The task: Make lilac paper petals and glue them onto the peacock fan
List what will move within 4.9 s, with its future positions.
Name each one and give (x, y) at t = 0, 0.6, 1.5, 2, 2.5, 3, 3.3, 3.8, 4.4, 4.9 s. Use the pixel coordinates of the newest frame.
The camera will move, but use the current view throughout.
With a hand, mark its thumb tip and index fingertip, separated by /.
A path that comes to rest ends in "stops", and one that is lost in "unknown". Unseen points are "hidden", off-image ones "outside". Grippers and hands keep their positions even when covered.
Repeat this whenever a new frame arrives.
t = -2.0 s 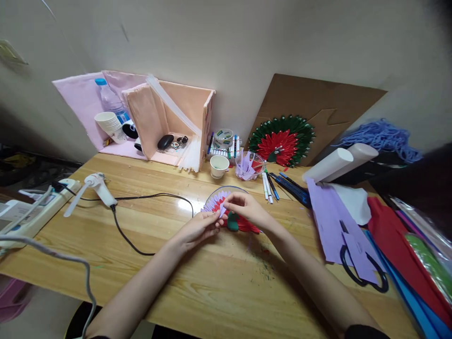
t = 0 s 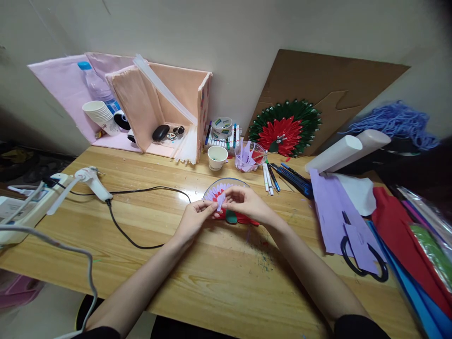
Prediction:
lilac paper petal: (220, 201) (221, 201) (222, 205) (221, 209) (222, 208) (223, 208) (222, 210) (222, 204) stops
left hand: (220, 204)/(221, 207) (219, 203)/(220, 213) (219, 204)/(223, 214) (222, 208)/(223, 213) (222, 208)/(223, 217) stops
right hand: (221, 206)/(222, 199) (219, 206)/(221, 207) (221, 202)/(224, 205) (220, 201)/(222, 204) (222, 202)/(223, 207) (220, 202)/(223, 208) (220, 201)/(225, 209) (223, 197)/(227, 205) (228, 188)/(226, 198) (222, 196)/(225, 205)

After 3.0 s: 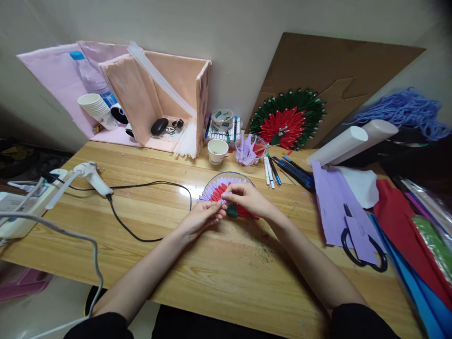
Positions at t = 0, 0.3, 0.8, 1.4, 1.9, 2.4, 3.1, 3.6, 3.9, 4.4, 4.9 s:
lilac paper petal: (223, 202) (223, 204) (223, 197) (223, 194) (223, 196) (223, 205) (222, 201) (216, 193) (203, 195) (108, 221) (65, 232)
left hand: (223, 201)/(225, 209) (222, 202)/(223, 209) (223, 201)/(222, 209) (223, 200)/(223, 208) (224, 201)/(222, 211) (226, 207)/(222, 214) (217, 207)/(221, 203) (221, 201)/(218, 199) (209, 198)/(208, 199) (107, 222)/(106, 226) (64, 233)/(65, 234)
right hand: (221, 195)/(223, 201) (220, 194)/(226, 202) (223, 191)/(227, 199) (228, 182)/(227, 192) (223, 190)/(225, 198) (223, 194)/(222, 199) (226, 198)/(227, 199) (220, 192)/(223, 189) (208, 195)/(212, 193) (131, 200)/(141, 198) (89, 195)/(91, 193)

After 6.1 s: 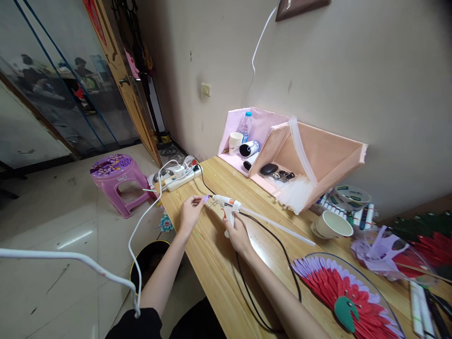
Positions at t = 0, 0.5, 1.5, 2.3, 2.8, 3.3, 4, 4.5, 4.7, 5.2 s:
lilac paper petal: (206, 199) (206, 197) (217, 204) (332, 263) (328, 267) (328, 267) (329, 266) (325, 259) (326, 254) (314, 247)
white hot glue gun: (228, 207) (229, 207) (225, 184) stops
left hand: (206, 199)/(204, 199) (206, 198)/(205, 197) (217, 205)/(216, 204) (326, 260)/(320, 259) (326, 265)/(320, 264) (328, 267)/(323, 266) (328, 269)/(321, 265) (317, 244)/(312, 254) (321, 249)/(317, 254) (317, 250)/(311, 253)
right hand: (226, 218)/(222, 217) (225, 217)/(222, 216) (234, 198)/(236, 192) (352, 274)/(349, 266) (347, 276)/(344, 271) (345, 276)/(344, 276) (343, 276)/(342, 275) (349, 272)/(347, 273) (345, 268)/(345, 269) (329, 264)/(331, 260)

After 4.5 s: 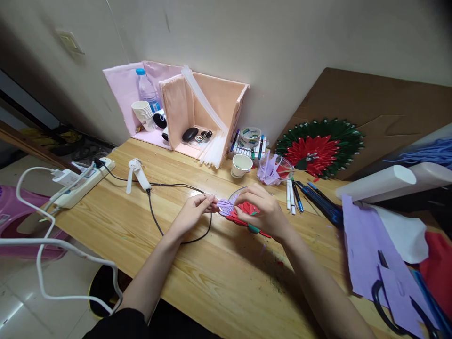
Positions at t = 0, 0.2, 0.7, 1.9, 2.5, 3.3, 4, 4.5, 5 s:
lilac paper petal: (224, 204) (224, 200) (216, 198) (218, 201) (222, 201) (226, 209) (220, 203) stops
left hand: (216, 196)/(218, 203) (219, 199)/(221, 202) (217, 200)/(216, 204) (217, 199)/(216, 203) (218, 203)/(217, 199) (210, 214)/(221, 214) (215, 201)/(219, 202) (214, 198)/(216, 199) (215, 198)/(215, 198)
right hand: (238, 206)/(236, 208) (236, 204)/(234, 205) (227, 206)/(226, 203) (228, 206)/(226, 207) (237, 211)/(230, 209) (236, 209)/(235, 209) (229, 207)/(226, 207) stops

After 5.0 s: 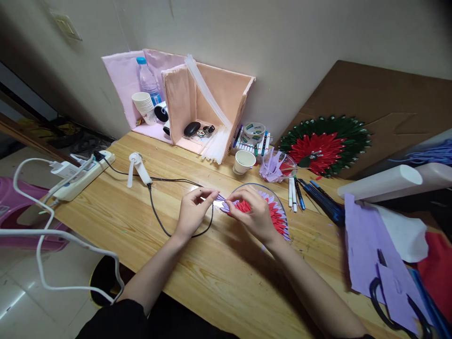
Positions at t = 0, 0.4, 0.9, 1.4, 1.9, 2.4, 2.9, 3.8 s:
left hand: (218, 194)/(218, 194) (217, 194)/(216, 194) (214, 191)/(214, 189) (214, 193)/(215, 190) (215, 196)/(216, 193) (207, 191)/(208, 191) (219, 200)/(220, 195) (204, 187)/(203, 185)

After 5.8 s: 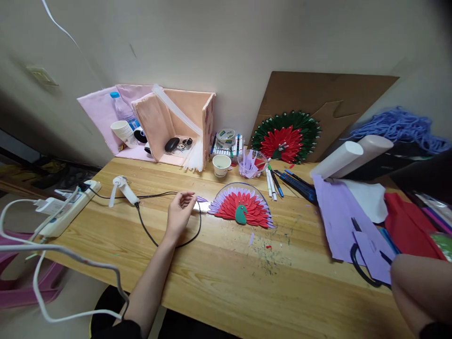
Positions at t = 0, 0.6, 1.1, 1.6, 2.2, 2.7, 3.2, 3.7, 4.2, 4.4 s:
left hand: (197, 198)/(193, 194) (194, 196)/(192, 194) (196, 198)/(195, 196) (198, 197)/(197, 195) (203, 199)/(204, 195) (207, 200)/(209, 195) (208, 200)/(209, 196) (194, 191)/(194, 188) (201, 190)/(199, 186) (207, 195)/(203, 190)

